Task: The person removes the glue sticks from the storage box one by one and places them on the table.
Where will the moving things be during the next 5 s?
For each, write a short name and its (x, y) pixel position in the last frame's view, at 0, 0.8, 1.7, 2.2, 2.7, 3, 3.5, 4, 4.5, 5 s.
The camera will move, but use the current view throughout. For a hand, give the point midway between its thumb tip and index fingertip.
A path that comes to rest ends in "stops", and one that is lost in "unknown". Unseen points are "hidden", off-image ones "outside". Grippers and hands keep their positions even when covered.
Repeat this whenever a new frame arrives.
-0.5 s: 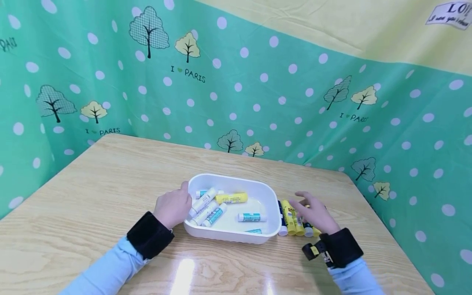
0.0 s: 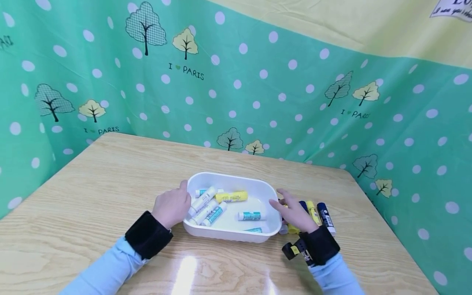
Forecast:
yellow glue stick: (232, 197) (232, 197) (232, 197) (232, 197) (232, 197) (232, 197) (232, 197) (241, 197) stops
left hand: (182, 189) (183, 188) (186, 188) (188, 190) (215, 176) (244, 178) (241, 200) stops

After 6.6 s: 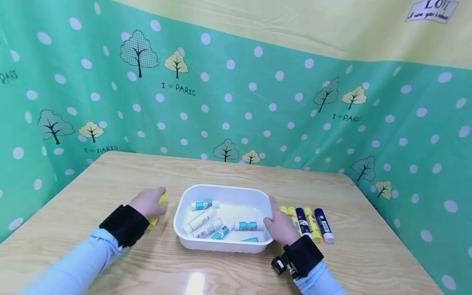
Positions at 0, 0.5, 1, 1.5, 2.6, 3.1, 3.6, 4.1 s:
large white glue stick: (201, 220) (201, 220) (201, 220) (201, 220) (201, 220) (201, 220) (201, 220) (214, 214)
left hand: (159, 202) (161, 206) (159, 203) (161, 195) (211, 183) (213, 202) (207, 212) (207, 215)

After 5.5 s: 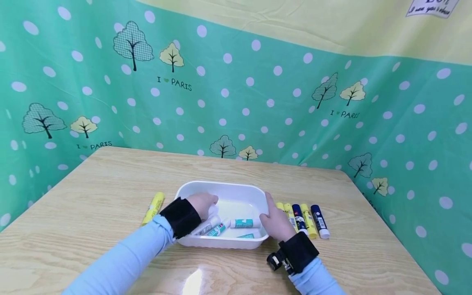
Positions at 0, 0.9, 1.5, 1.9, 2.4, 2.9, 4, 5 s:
large white glue stick: (212, 210) (211, 190) (190, 185) (165, 186) (147, 197) (142, 209) stops
left hand: (206, 212) (210, 188) (190, 181) (165, 183) (148, 189) (143, 196) (142, 196) (150, 178)

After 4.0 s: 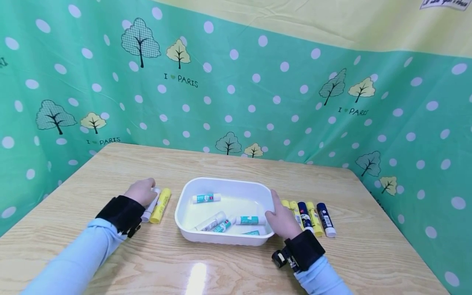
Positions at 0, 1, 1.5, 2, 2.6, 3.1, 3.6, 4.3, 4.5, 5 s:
large white glue stick: (211, 222) (211, 222) (211, 222) (211, 222) (211, 222) (217, 219) (220, 216) (222, 214) (221, 215) (217, 187)
left hand: (149, 191) (157, 174) (173, 174) (216, 175) (218, 211) (208, 224) (215, 214) (216, 215) (216, 215) (214, 190)

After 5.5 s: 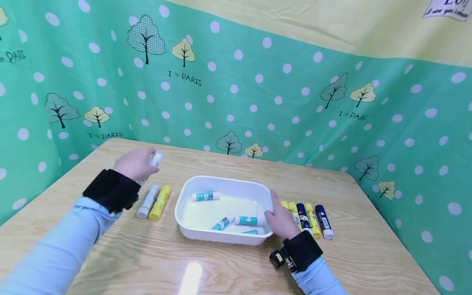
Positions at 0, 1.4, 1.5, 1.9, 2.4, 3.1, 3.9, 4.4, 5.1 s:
large white glue stick: (153, 161) (139, 197) (139, 197) (138, 201) stops
left hand: (153, 164) (133, 195) (133, 194) (134, 189) (134, 189) (141, 177) (199, 168) (255, 187) (255, 216)

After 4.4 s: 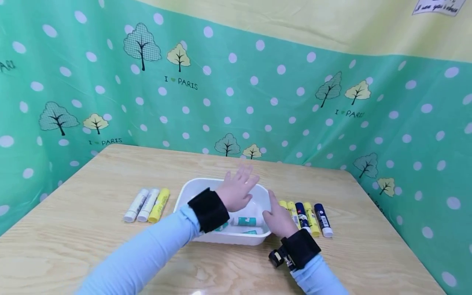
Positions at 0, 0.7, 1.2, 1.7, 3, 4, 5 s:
small teal and white glue stick: (247, 221) (247, 221) (254, 221) (255, 220) (241, 192) (168, 181) (132, 187)
left hand: (252, 187) (253, 216) (251, 221) (251, 223) (241, 196) (166, 180) (127, 190)

